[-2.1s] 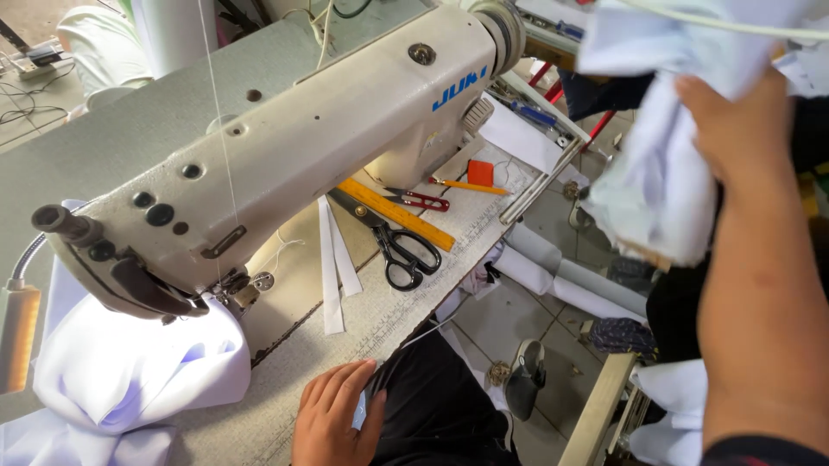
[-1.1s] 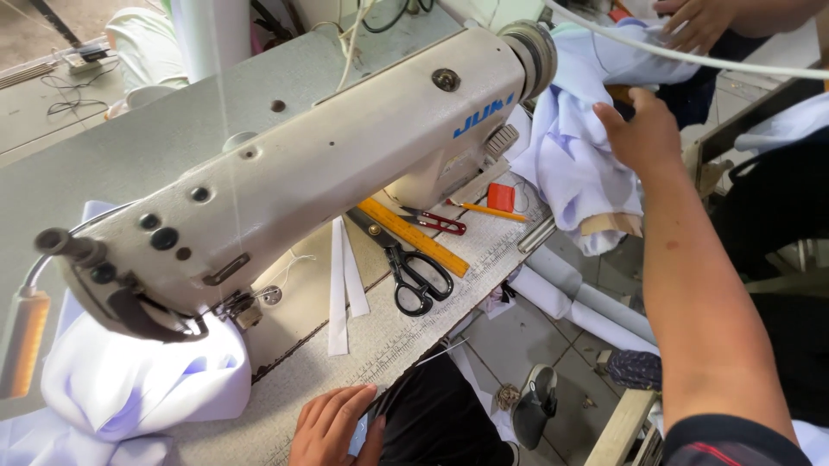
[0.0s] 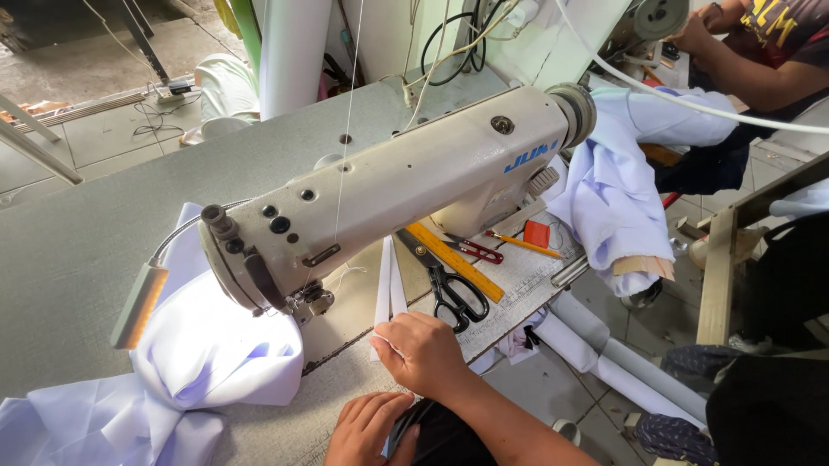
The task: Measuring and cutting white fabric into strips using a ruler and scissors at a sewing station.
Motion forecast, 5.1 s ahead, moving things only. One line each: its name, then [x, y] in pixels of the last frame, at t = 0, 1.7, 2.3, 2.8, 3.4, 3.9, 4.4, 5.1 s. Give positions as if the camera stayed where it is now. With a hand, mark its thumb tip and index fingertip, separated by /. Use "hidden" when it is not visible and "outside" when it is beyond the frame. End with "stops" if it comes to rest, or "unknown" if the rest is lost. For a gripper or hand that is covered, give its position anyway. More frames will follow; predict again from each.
long white fabric piece: [104, 425] [104, 425] [104, 425] [104, 425] [106, 453] [206, 458] outside outside
crumpled white fabric pile: [214, 337] [214, 337] [214, 337] [214, 337] [214, 337] [214, 337] [198, 319] [184, 273]
right hand: [374, 338]/[380, 337] [377, 337]/[381, 340] [381, 335]/[384, 341] [379, 330]/[383, 337] outside outside [203, 455]/[189, 384] outside

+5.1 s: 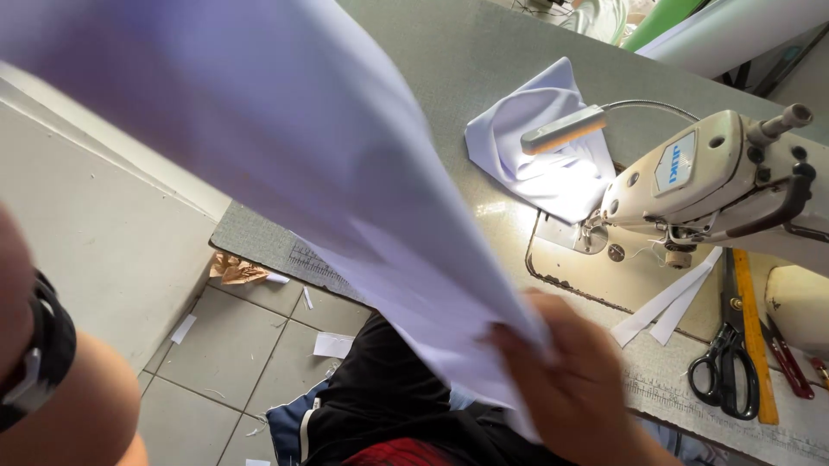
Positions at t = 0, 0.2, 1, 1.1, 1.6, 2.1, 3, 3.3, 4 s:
long white fabric piece: [324, 162] [418, 230] [412, 215] [400, 216] [360, 398] [403, 209] [439, 183] [435, 170] [408, 175]
black tailor scissors: [728, 339] [728, 339] [728, 339] [728, 339] [728, 339] [728, 339] [728, 339] [728, 339] [756, 345]
right hand: [508, 333]/[508, 324] [647, 310]/[671, 280] [489, 281]/[492, 245] [466, 289]/[473, 228] [399, 400]/[411, 332] [472, 400]/[459, 384] [447, 403]/[444, 400] [591, 407]/[581, 397] [736, 387]/[769, 349]

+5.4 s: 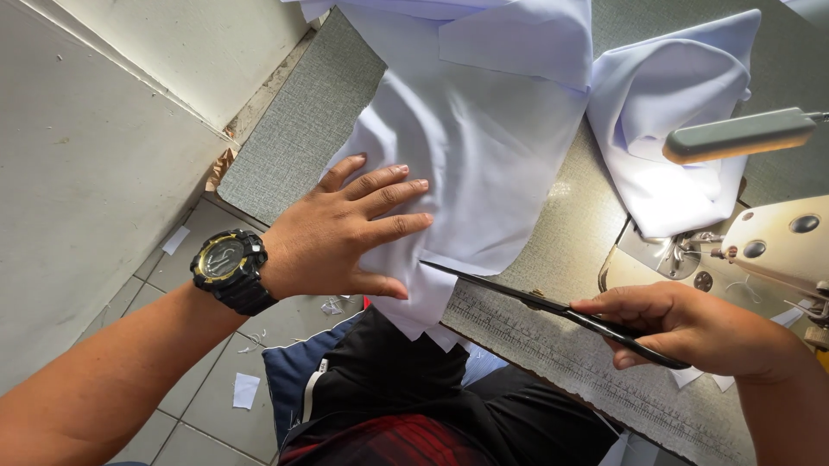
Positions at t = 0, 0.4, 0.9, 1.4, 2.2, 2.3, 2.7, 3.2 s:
long white fabric piece: [473, 149] [469, 137] [463, 136] [460, 132] [467, 136] [471, 136] [490, 122] [516, 107]
black tailor scissors: [551, 306] [520, 293] [515, 288] [479, 277] [458, 285] [475, 303] outside [817, 390]
left hand: [406, 297]/[428, 223] [393, 301]/[425, 207] [372, 293]/[398, 197] [373, 290]/[403, 195] [377, 293]/[409, 195] [379, 295]/[410, 195] [429, 273]/[436, 180] [452, 273]/[445, 171]
right hand: [614, 362]/[569, 314] [580, 350]/[537, 297] [576, 352]/[530, 293] [532, 341]/[496, 283] [504, 353]/[474, 295] [517, 369]/[489, 306] outside [718, 428]/[758, 404]

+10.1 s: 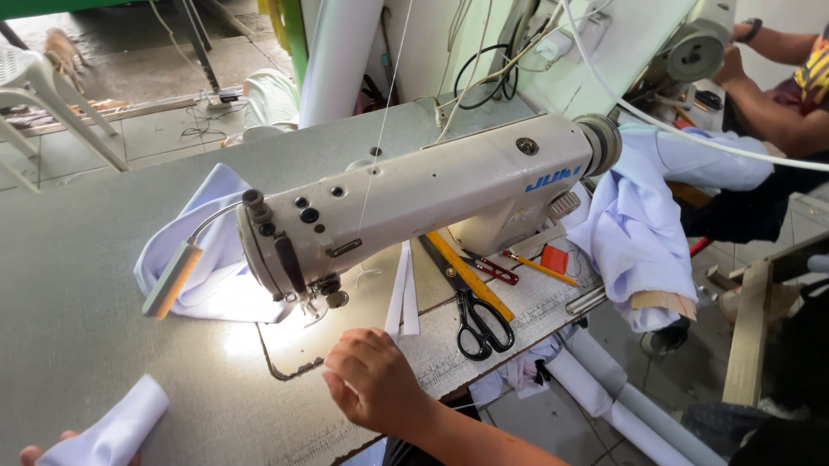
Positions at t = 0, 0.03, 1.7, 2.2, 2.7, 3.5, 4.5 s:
long white fabric piece: [114, 427] [113, 429] [220, 429] [215, 414] [219, 435] [203, 424] [158, 414]
right hand: [328, 374]/[329, 367] [328, 373]/[330, 367] [255, 433]/[256, 415] [254, 430]/[264, 410] [298, 422]/[295, 407] [333, 394]/[325, 369] [451, 324]/[449, 303]

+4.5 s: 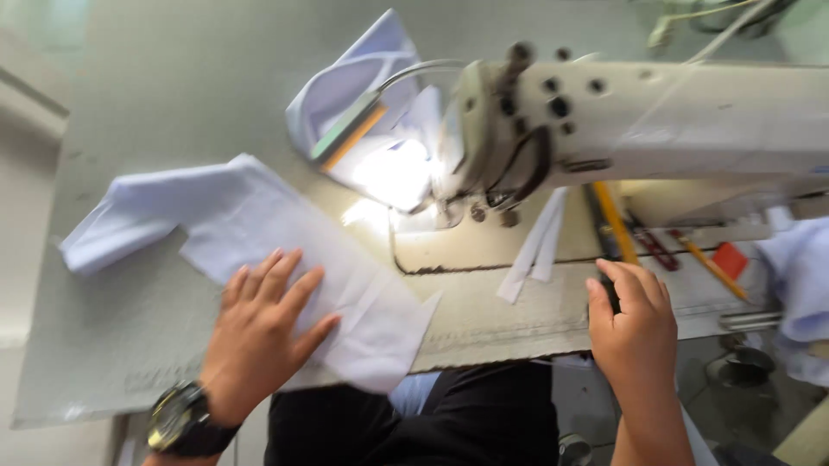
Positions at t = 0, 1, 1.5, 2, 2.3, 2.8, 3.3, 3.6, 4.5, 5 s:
long white fabric piece: [291, 259] [274, 239] [269, 229] [270, 227] [264, 227] [246, 228] [244, 278] [219, 251] [313, 226] [315, 242]
black tailor scissors: [605, 252] [642, 311] [549, 347] [451, 385] [458, 387] [449, 372] [473, 349] [458, 341] [433, 350] [404, 358]
left hand: [333, 319]/[317, 275] [323, 321]/[308, 257] [313, 319]/[301, 256] [312, 319]/[302, 254] [312, 292]/[292, 235] [314, 294]/[292, 236] [305, 287]/[254, 251] [282, 266]/[220, 233] [340, 235]/[310, 195] [307, 304]/[276, 248]
right hand: [595, 285]/[601, 263] [654, 370]/[656, 318] unknown

